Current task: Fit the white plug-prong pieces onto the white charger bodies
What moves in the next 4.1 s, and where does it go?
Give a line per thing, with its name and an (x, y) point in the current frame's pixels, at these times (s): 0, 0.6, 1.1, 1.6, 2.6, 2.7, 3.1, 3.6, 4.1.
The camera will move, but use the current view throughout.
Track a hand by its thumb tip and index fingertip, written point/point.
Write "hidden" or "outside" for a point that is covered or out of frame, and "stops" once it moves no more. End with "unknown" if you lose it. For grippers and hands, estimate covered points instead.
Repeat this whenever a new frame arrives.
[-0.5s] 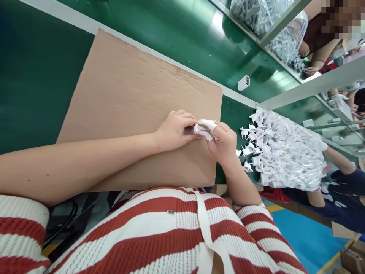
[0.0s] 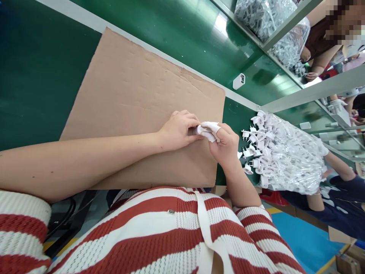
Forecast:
white charger body: (196, 131) (202, 134) (210, 140) (186, 35) (156, 10) stops
white plug-prong piece: (201, 129) (208, 135) (215, 137) (187, 22) outside outside outside hidden hidden
white charger body: (239, 81) (239, 81) (239, 81) (239, 81) (225, 130) (223, 126) (216, 123) (213, 123) (208, 120)
white plug-prong piece: hidden hidden hidden (257, 160) (237, 128) (231, 125) (220, 122) (217, 121) (213, 117)
left hand: (205, 136)/(201, 132) (202, 124)/(202, 131) (204, 141)/(205, 132) (188, 41)/(179, 35) (212, 134)/(211, 119) (213, 130)/(207, 124) (213, 130)/(208, 126) stops
right hand: (206, 130)/(201, 125) (203, 131)/(215, 116) (213, 142)/(233, 114) (239, 150)/(242, 143) (222, 122)/(218, 112) (220, 124)/(216, 113) (218, 125)/(210, 115) (220, 125)/(210, 121) (220, 124)/(211, 117)

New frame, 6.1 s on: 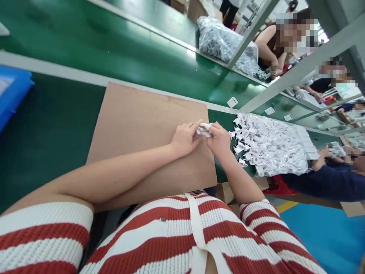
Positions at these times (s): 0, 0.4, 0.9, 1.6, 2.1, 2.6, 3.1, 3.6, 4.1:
white charger body: (200, 131) (209, 115) (178, 74) (166, 75) stops
white plug-prong piece: (204, 129) (210, 113) (172, 69) (157, 65) stops
white charger body: (232, 102) (232, 102) (232, 102) (221, 99) (207, 131) (199, 133) (198, 131) (198, 133) (202, 135)
white plug-prong piece: hidden hidden (230, 130) (222, 134) (213, 136) (202, 131) stops
left hand: (202, 136)/(202, 122) (197, 119)/(195, 116) (170, 75)/(150, 55) (214, 103)/(213, 99) (204, 137)/(202, 132) (203, 136)/(201, 134) (204, 136)/(201, 135) (203, 137)/(200, 136) (200, 136)/(199, 131)
right hand: (208, 134)/(200, 130) (232, 137)/(229, 129) (225, 130)/(233, 121) (218, 136)/(216, 127) (213, 147)/(209, 131) (205, 132)/(202, 128) (207, 131)/(203, 129) (209, 132)/(203, 130) (222, 148)/(230, 139)

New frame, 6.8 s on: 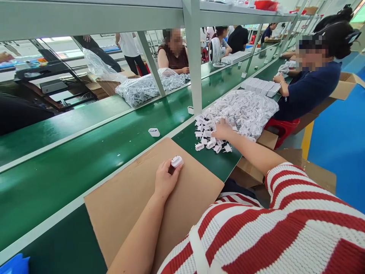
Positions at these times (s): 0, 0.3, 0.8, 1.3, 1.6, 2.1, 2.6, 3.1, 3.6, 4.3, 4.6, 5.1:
white charger body: (176, 164) (173, 163) (122, 150) (106, 160) stops
white plug-prong piece: (177, 160) (173, 160) (117, 148) (37, 198) stops
white charger body: (154, 132) (154, 132) (154, 132) (154, 132) (136, 143) (171, 163) (169, 166) (169, 166) (169, 162) (110, 159) stops
white plug-prong piece: hidden hidden hidden (182, 130) (175, 138) (168, 161) (165, 165) (164, 166) (166, 159) (104, 156) stops
white charger body: (190, 110) (190, 110) (190, 110) (190, 110) (190, 110) (190, 110) (190, 110) (190, 110) (190, 110) (190, 110) (147, 144) (172, 161)
white plug-prong piece: hidden hidden hidden hidden hidden hidden hidden hidden hidden (185, 137) (183, 142) (182, 150)
left hand: (180, 164)/(177, 164) (177, 164)/(174, 161) (129, 151)/(123, 152) (136, 148)/(126, 140) (139, 148)/(135, 146) (181, 164)/(177, 160) (181, 162)/(178, 161) (181, 163)/(178, 162) (174, 160)/(171, 157) (146, 140)/(129, 143) (157, 147)/(155, 142) (184, 160)/(181, 159)
right hand: (211, 134)/(214, 126) (213, 136)/(213, 130) (196, 128)/(195, 128) (187, 132)/(183, 131) (177, 141)/(175, 136) (180, 155)/(173, 156) (182, 155)/(174, 159) (182, 155)/(173, 158) (185, 146)/(173, 142) (183, 137)/(184, 135) (181, 142)/(181, 139) (181, 151)/(178, 147)

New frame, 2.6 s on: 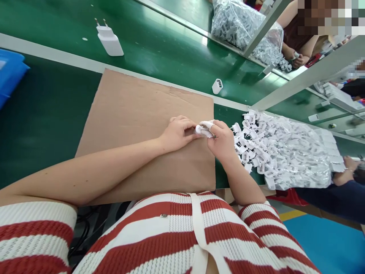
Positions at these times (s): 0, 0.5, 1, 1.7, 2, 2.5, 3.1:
white charger body: (197, 131) (197, 131) (202, 128) (158, 60) stops
white plug-prong piece: (200, 129) (198, 128) (205, 124) (158, 49) stops
white charger body: (217, 87) (217, 87) (217, 87) (217, 87) (210, 91) (209, 130) (195, 130)
white plug-prong piece: hidden hidden hidden (229, 120) (223, 123) (216, 128) (202, 130)
left hand: (202, 135)/(199, 131) (202, 135)/(199, 131) (199, 127)/(199, 120) (194, 81)/(179, 67) (198, 99)/(199, 92) (208, 137)/(204, 132) (207, 136)/(203, 134)
right hand: (210, 131)/(200, 126) (210, 132)/(200, 125) (220, 127)/(216, 112) (230, 119)/(230, 117) (225, 122)/(225, 118) (215, 128)/(217, 122) (208, 131)/(201, 126)

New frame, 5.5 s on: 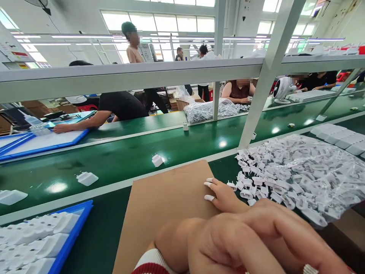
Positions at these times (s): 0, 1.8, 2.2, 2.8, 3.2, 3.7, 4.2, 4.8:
white charger body: hidden (229, 144) (229, 144) (229, 144) (218, 143) (210, 162) (205, 196) (197, 202)
white plug-prong piece: hidden hidden hidden (222, 185) (222, 200) (219, 197) (204, 195) (188, 206)
right hand: (207, 197)/(203, 185) (245, 183)/(239, 177) (230, 173)/(225, 164) (214, 196)/(214, 184) (221, 205)/(215, 205) (219, 200)/(213, 194) (215, 188)/(216, 180) (210, 192)/(205, 188)

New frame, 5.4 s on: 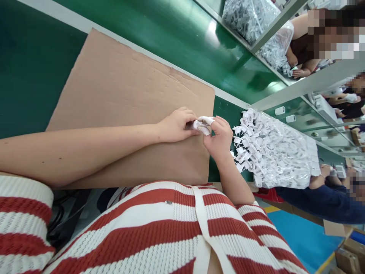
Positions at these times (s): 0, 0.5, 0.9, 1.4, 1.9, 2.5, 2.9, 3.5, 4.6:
white charger body: (194, 126) (194, 80) (170, 43) outside stops
white plug-prong piece: (197, 124) (196, 72) (170, 33) outside stops
left hand: (203, 134)/(197, 131) (192, 88)/(189, 79) (173, 55)/(164, 29) (214, 130)/(215, 122) (211, 132)/(212, 127) (210, 137)/(210, 130) (208, 137)/(208, 131) (204, 135)/(206, 131) (224, 93)/(224, 85)
right hand: (204, 126)/(198, 121) (205, 125)/(205, 112) (211, 121)/(206, 113) (214, 122)/(210, 110) (208, 124)/(201, 112) (209, 128)/(200, 112) (213, 120)/(196, 117) (214, 119)/(202, 120) (218, 138)/(209, 134)

